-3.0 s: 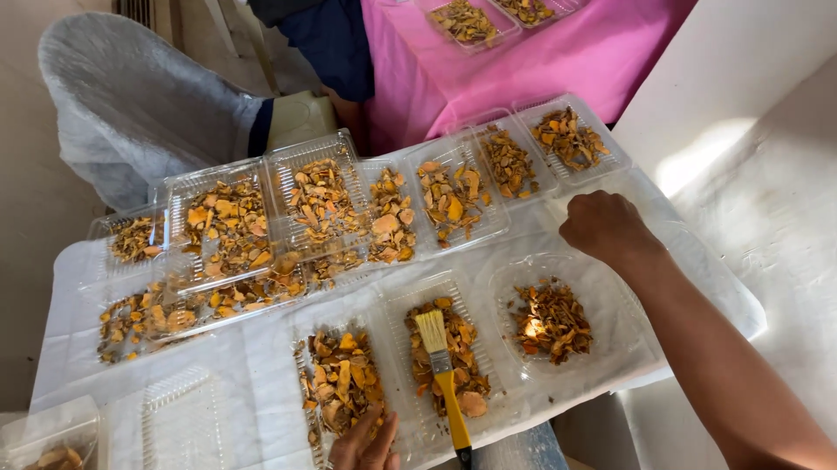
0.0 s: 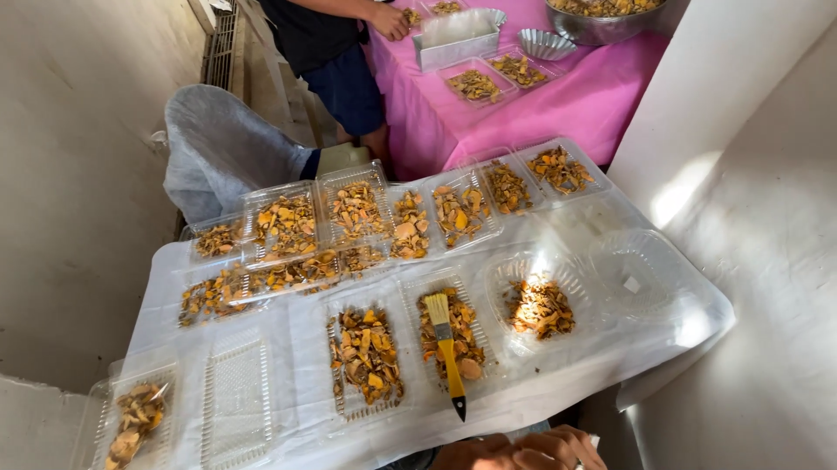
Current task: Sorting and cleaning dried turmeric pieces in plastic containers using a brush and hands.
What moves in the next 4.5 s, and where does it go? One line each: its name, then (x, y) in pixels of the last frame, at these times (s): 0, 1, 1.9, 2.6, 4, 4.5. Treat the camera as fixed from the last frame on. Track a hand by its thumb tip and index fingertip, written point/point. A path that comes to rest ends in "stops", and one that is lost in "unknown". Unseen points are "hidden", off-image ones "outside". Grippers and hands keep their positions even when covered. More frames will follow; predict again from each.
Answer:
small clear plastic bag: (587, 446) (642, 402) (589, 273) (571, 284) (560, 288) (570, 284)
handful of dried turmeric pieces: hidden hidden (539, 292) (540, 278) (541, 280) (552, 270)
left hand: (521, 469)/(521, 456) (552, 386)/(582, 348) (527, 300)/(541, 282) (545, 284)/(546, 265) (537, 288)/(535, 272) (543, 272)/(547, 258)
right hand: (526, 464)/(516, 458) (602, 400)/(659, 364) (565, 300)/(591, 235) (554, 310)/(562, 245) (547, 311)/(547, 251) (547, 308)/(561, 243)

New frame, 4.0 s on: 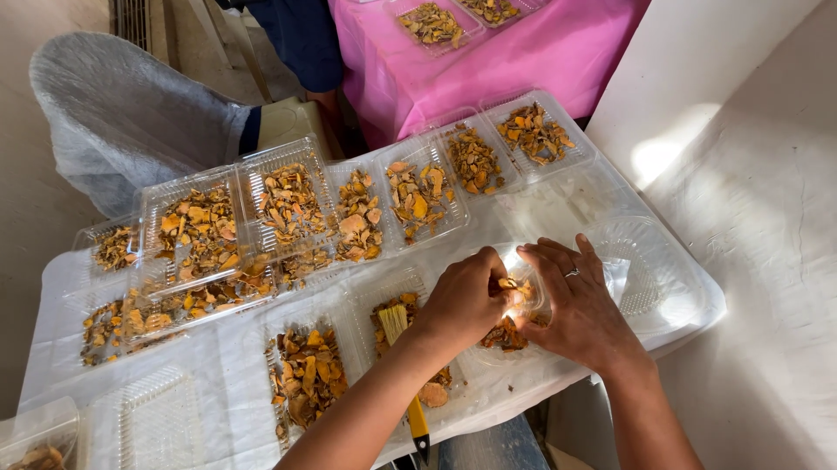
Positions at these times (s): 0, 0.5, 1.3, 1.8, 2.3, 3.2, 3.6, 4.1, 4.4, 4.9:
small clear plastic bag: (534, 292) (545, 292) (609, 268) (614, 275) (712, 290) (569, 286) (543, 290) (536, 288) (533, 288) (522, 288)
left hand: (507, 299)/(505, 277) (514, 285)/(519, 267) (539, 303)/(526, 259) (534, 333)/(528, 348) (505, 326)/(523, 284) (499, 301)/(505, 288) (501, 299)/(504, 292) (516, 293)/(511, 274) (516, 290)/(507, 280) (507, 281)/(501, 281)
right hand: (519, 317)/(519, 251) (519, 318)/(536, 245) (611, 278)/(614, 202) (609, 259)/(629, 245) (669, 290)/(762, 240) (554, 315)/(553, 235) (527, 317)/(519, 234) (524, 322)/(515, 232) (521, 317)/(508, 229) (519, 315)/(502, 232)

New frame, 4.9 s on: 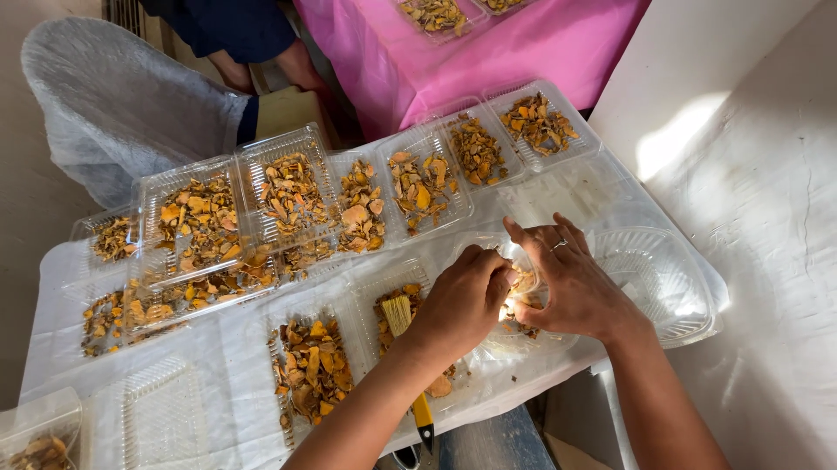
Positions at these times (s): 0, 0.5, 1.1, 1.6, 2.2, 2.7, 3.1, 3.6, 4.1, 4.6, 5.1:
small clear plastic bag: (526, 279) (522, 277) (530, 276) (541, 274) (533, 280) (532, 244) (522, 252) (524, 268) (539, 272) (564, 301) (647, 262)
left hand: (511, 272)/(505, 272) (499, 292)/(499, 255) (510, 278)/(506, 247) (534, 262)/(550, 260) (543, 313)/(537, 285) (507, 280)/(517, 258) (501, 285)/(515, 264) (504, 286)/(500, 269) (514, 295)/(509, 278) (574, 356)/(556, 296) (530, 319)/(528, 283)
right hand: (522, 306)/(506, 223) (522, 309)/(505, 222) (512, 305)/(520, 215) (512, 305)/(542, 207) (511, 294)/(555, 220) (579, 289)/(580, 246) (587, 269)/(593, 264) (579, 284)/(576, 288) (579, 284)/(582, 275) (540, 306)/(571, 266) (597, 265)/(684, 221)

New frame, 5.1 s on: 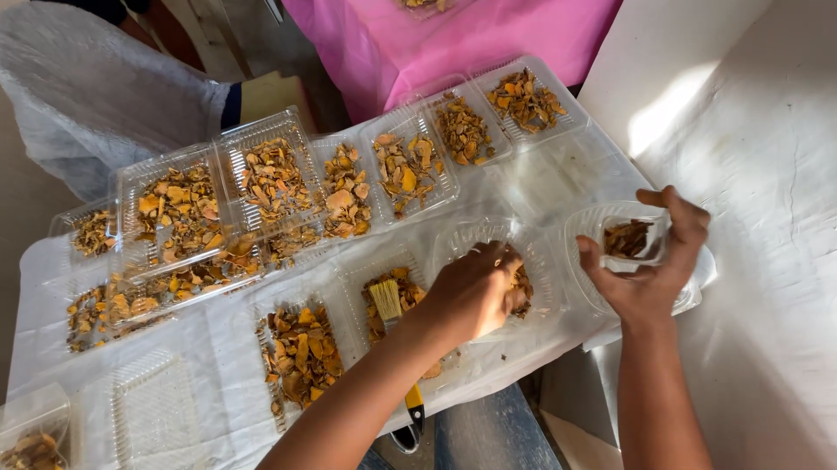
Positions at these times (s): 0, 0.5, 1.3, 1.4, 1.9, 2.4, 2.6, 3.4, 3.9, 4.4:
small clear plastic bag: (630, 239) (617, 230) (585, 240) (577, 245) (543, 249) (521, 256) (521, 257) (525, 257) (541, 254) (607, 246)
handful of dried turmeric pieces: hidden hidden (501, 281) (504, 282) (495, 259) (508, 250) (505, 254) (513, 256) hidden hidden
left hand: (517, 301)/(514, 265) (508, 304)/(510, 272) (481, 296)/(497, 292) (482, 291)/(497, 291) (487, 264)/(507, 245) (498, 268)/(504, 249) (498, 266)/(498, 250) (503, 261)/(522, 238) (500, 251)/(520, 223) (494, 288)/(497, 268)
right hand: (581, 244)/(667, 195) (569, 233)/(651, 181) (543, 253)/(601, 193) (536, 263)/(590, 196) (521, 275)/(541, 204) (516, 275)/(517, 211) (507, 274)/(511, 211) (500, 268)/(530, 200) (512, 274)/(572, 197) (548, 263)/(641, 195)

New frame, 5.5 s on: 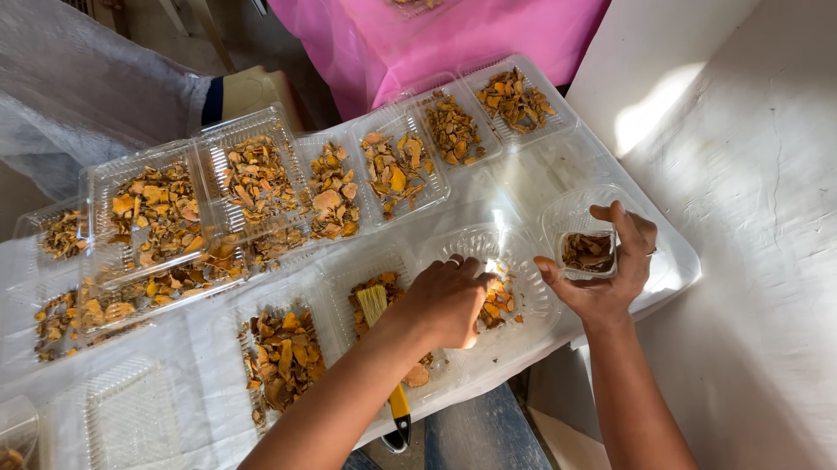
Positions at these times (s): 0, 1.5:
small clear plastic bag: (587, 251) (533, 251)
handful of dried turmeric pieces: (490, 281) (490, 255)
left hand: (467, 322)/(481, 295) (492, 265)/(499, 251)
right hand: (534, 257)/(623, 203) (498, 269)/(537, 204)

